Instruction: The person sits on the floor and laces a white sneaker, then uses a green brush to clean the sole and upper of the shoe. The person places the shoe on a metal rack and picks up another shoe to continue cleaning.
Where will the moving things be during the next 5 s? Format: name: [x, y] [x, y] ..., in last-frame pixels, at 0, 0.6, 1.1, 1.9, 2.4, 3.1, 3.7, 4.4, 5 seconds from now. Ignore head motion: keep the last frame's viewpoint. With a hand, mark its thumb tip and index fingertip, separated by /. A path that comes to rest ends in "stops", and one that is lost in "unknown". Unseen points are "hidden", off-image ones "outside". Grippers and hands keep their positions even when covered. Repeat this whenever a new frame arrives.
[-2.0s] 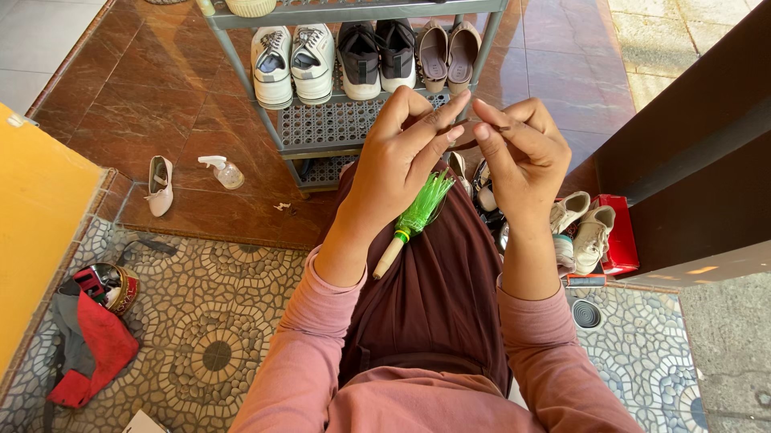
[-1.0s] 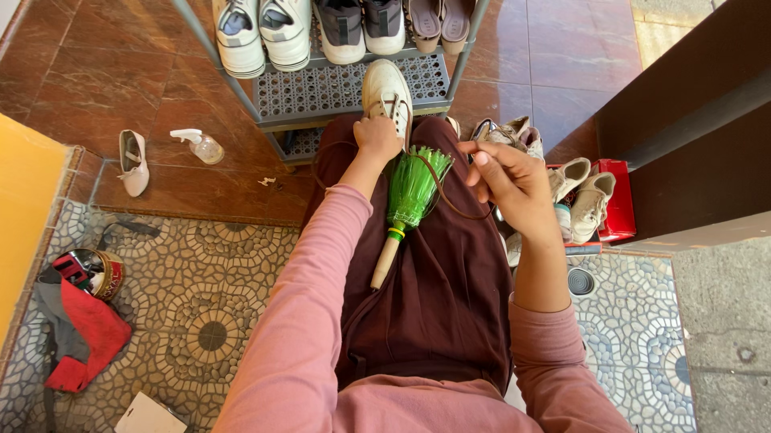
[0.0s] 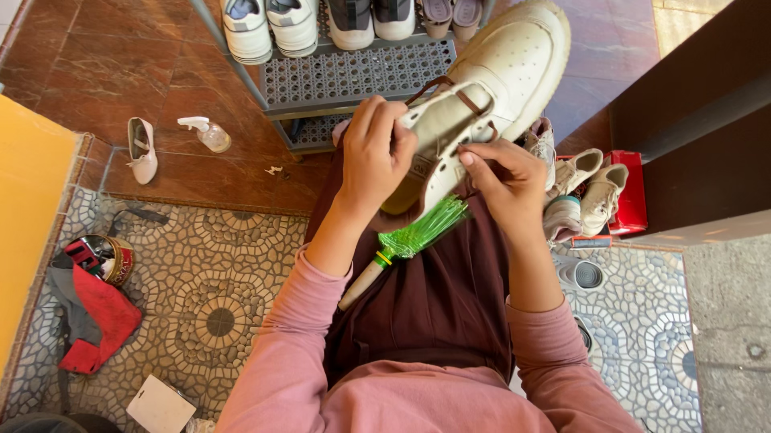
white and tan sneaker: [472, 106] [453, 181] [454, 166] [431, 165] [431, 167] [422, 168] [409, 172] [410, 170] [426, 168]
brown shoelace: [443, 87] [415, 165] [411, 172] [410, 183] [407, 189] [416, 152] [409, 159] [406, 164] [402, 158]
left hand: [399, 124]/[399, 112] [404, 208]/[406, 201] [421, 223]/[425, 212] [421, 196]/[410, 186] [409, 200]/[409, 194] [368, 232]/[374, 234] [347, 219]/[345, 226] [364, 187]/[357, 164] [370, 217]/[354, 224]
right hand: [465, 156]/[463, 150] [452, 187]/[453, 176] [445, 186]/[449, 175] [426, 209]/[431, 189] [420, 213]/[435, 190] [450, 202]/[458, 170] [440, 205]/[446, 174] [439, 206]/[442, 178] [454, 201]/[458, 173]

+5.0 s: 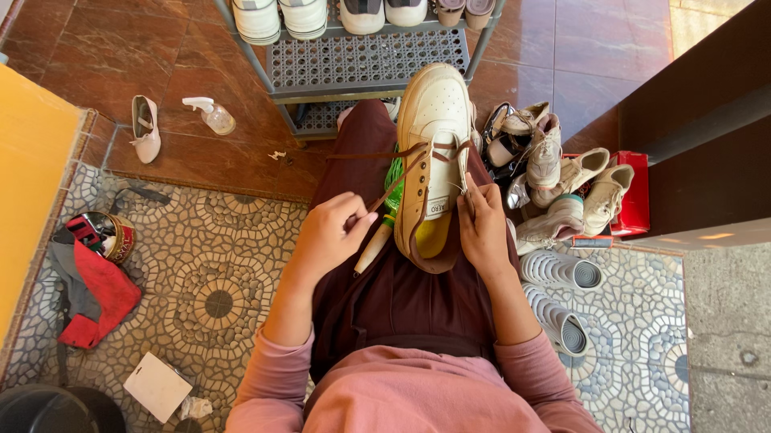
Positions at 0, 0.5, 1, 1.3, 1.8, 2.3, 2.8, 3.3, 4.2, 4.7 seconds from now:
white and tan sneaker: [432, 165] [434, 162] [418, 153] [409, 156] [408, 157] [402, 165] [406, 161] [405, 158] [390, 179] [421, 174]
brown shoelace: [410, 154] [413, 151] [428, 156] [413, 162] [413, 166] [406, 188] [407, 177] [404, 169] [414, 183] [404, 172]
left hand: [375, 215]/[358, 221] [343, 222]/[328, 210] [421, 181]/[441, 158] [431, 189]/[416, 184] [429, 186]/[404, 197] [417, 216]/[415, 207] [424, 203]/[430, 190] [423, 196]/[431, 181] [371, 210]/[369, 183] [406, 223]/[407, 230]
right hand: [460, 199]/[465, 172] [460, 199]/[466, 169] [445, 209]/[450, 177] [442, 213]/[443, 178] [437, 220]/[438, 183] [437, 239]/[436, 198] [445, 210]/[438, 188] [429, 189]/[436, 184] [539, 267]/[528, 273] [440, 179]/[449, 185]

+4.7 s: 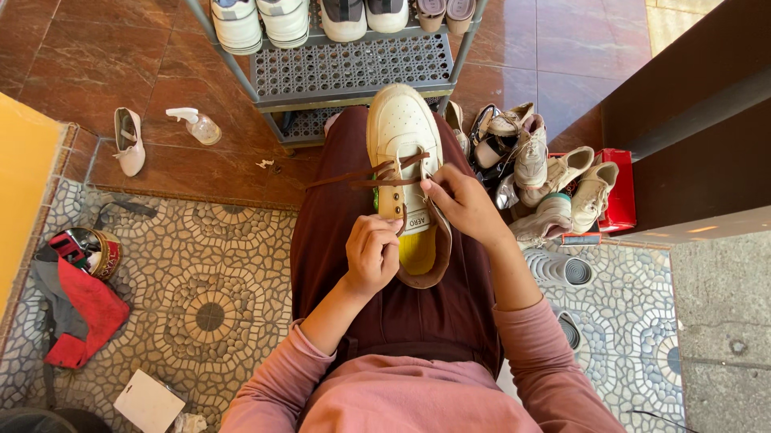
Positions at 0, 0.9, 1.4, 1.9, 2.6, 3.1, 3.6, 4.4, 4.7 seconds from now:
white and tan sneaker: [407, 180] [449, 172] [437, 149] [432, 146] [434, 149] [416, 151] [405, 159] stops
brown shoelace: [392, 178] [447, 190] [446, 207] [424, 156] [421, 164] [418, 160] [392, 198] [396, 131] [403, 128]
left hand: [394, 230]/[394, 236] [427, 165]/[413, 173] [407, 184]/[397, 188] [404, 194]/[394, 181] [411, 201]/[407, 185] [428, 215]/[419, 214] [391, 192]/[409, 176] [421, 177]/[428, 153] [382, 134]/[386, 145]
right hand: [426, 184]/[436, 189] [432, 307]/[455, 301] [549, 196]/[541, 182] [438, 195]/[436, 185] [424, 201]/[423, 193] [422, 222]/[413, 195] [403, 301]/[409, 321] [433, 155]/[420, 152] [424, 143]/[439, 130]

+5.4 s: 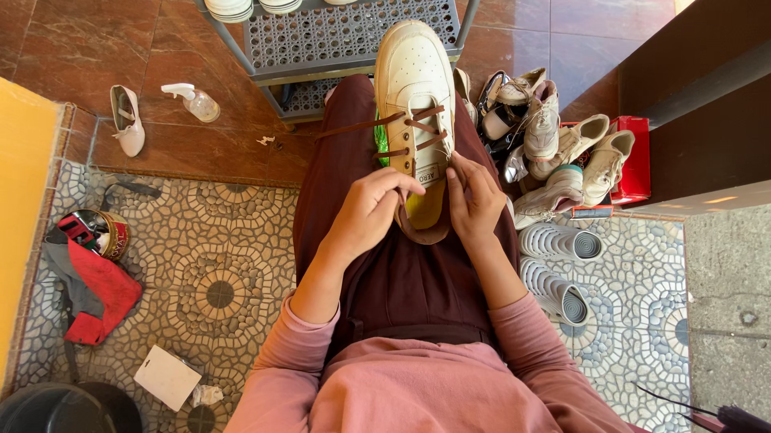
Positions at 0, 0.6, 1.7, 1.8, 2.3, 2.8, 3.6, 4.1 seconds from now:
white and tan sneaker: [417, 130] [405, 127] [393, 122] [392, 123] [392, 121] [395, 124] [410, 129] [419, 147]
brown shoelace: [419, 129] [411, 137] [405, 149] [405, 152] [404, 154] [404, 153] [420, 140] [456, 170]
left hand: [401, 185]/[422, 186] [429, 181]/[424, 184] [425, 189]/[426, 178] [426, 192]/[425, 181] [426, 193]/[426, 186] [431, 191]/[432, 188] [381, 169]/[374, 156] [399, 158]/[385, 143]
right hand: [451, 168]/[456, 155] [451, 181]/[451, 168] [448, 189]/[446, 173] [447, 191]/[445, 176] [446, 194]/[444, 176] [447, 197]/[445, 179] [509, 231]/[508, 241] [602, 297]/[588, 302]

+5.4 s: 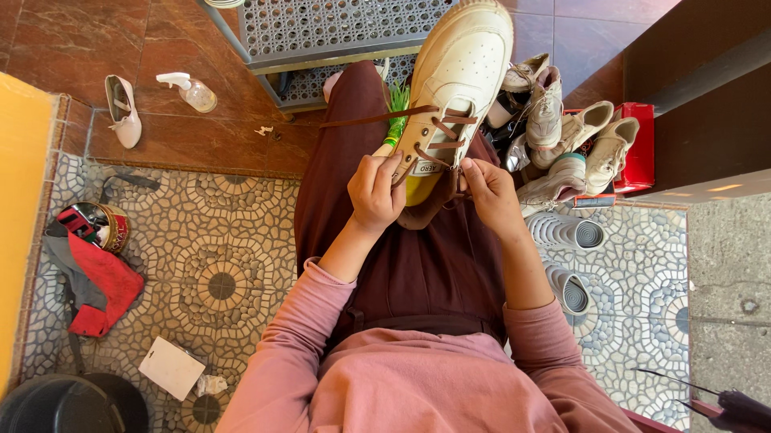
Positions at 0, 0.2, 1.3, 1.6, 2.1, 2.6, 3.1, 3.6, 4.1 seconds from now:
white and tan sneaker: [448, 114] [441, 112] [462, 118] [486, 146] [487, 169] [490, 198] [489, 161] [491, 132] [373, 109]
brown shoelace: [440, 132] [431, 136] [454, 133] [490, 138] [510, 157] [513, 190] [498, 156] [488, 132] [375, 120]
green brush with wooden handle: [395, 126] [395, 126] [403, 126] [398, 127] [367, 7] hidden hidden hidden hidden
left hand: [401, 168]/[399, 151] [394, 168]/[389, 153] [385, 153]/[389, 149] [379, 158]/[369, 161] [333, 58]/[341, 50] unknown
right hand: [467, 161]/[463, 186] [469, 163]/[472, 194] [474, 181]/[476, 190] [486, 186]/[492, 194] [503, 197]/[504, 200] [501, 224]/[503, 228] [487, 194]/[490, 197] [490, 183]/[490, 188] [472, 165]/[461, 157]

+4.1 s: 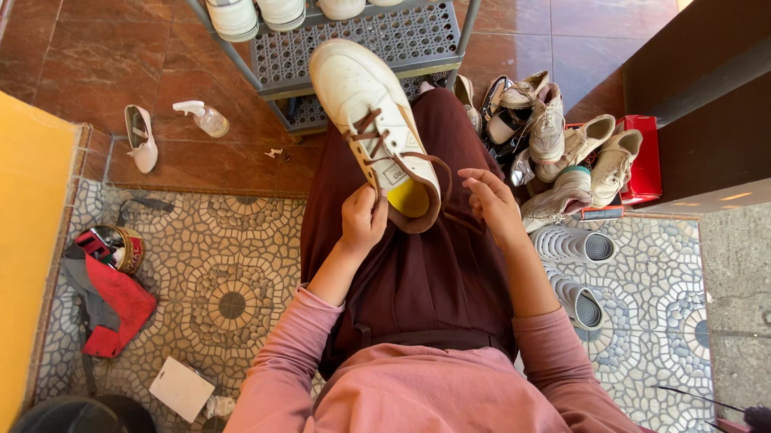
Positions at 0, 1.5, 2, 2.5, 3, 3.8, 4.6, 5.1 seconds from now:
white and tan sneaker: [375, 132] [435, 107] [409, 97] [400, 100] stops
brown shoelace: [376, 142] [419, 130] [402, 125] [399, 122] [402, 115] [403, 118] [404, 124] [395, 161]
left hand: [384, 190]/[377, 201] [382, 169]/[383, 168] [393, 158]/[379, 155] [387, 158]/[381, 150] [386, 154]/[381, 147] [385, 159]/[386, 149] [373, 178]/[372, 176] [400, 197]/[399, 187]
right hand: [472, 183]/[461, 175] [424, 191]/[435, 183] [427, 170]/[433, 159] [443, 165]/[435, 157] [400, 156]/[400, 150] [394, 156]/[395, 151] [382, 178]/[378, 170] [462, 220]/[471, 248]

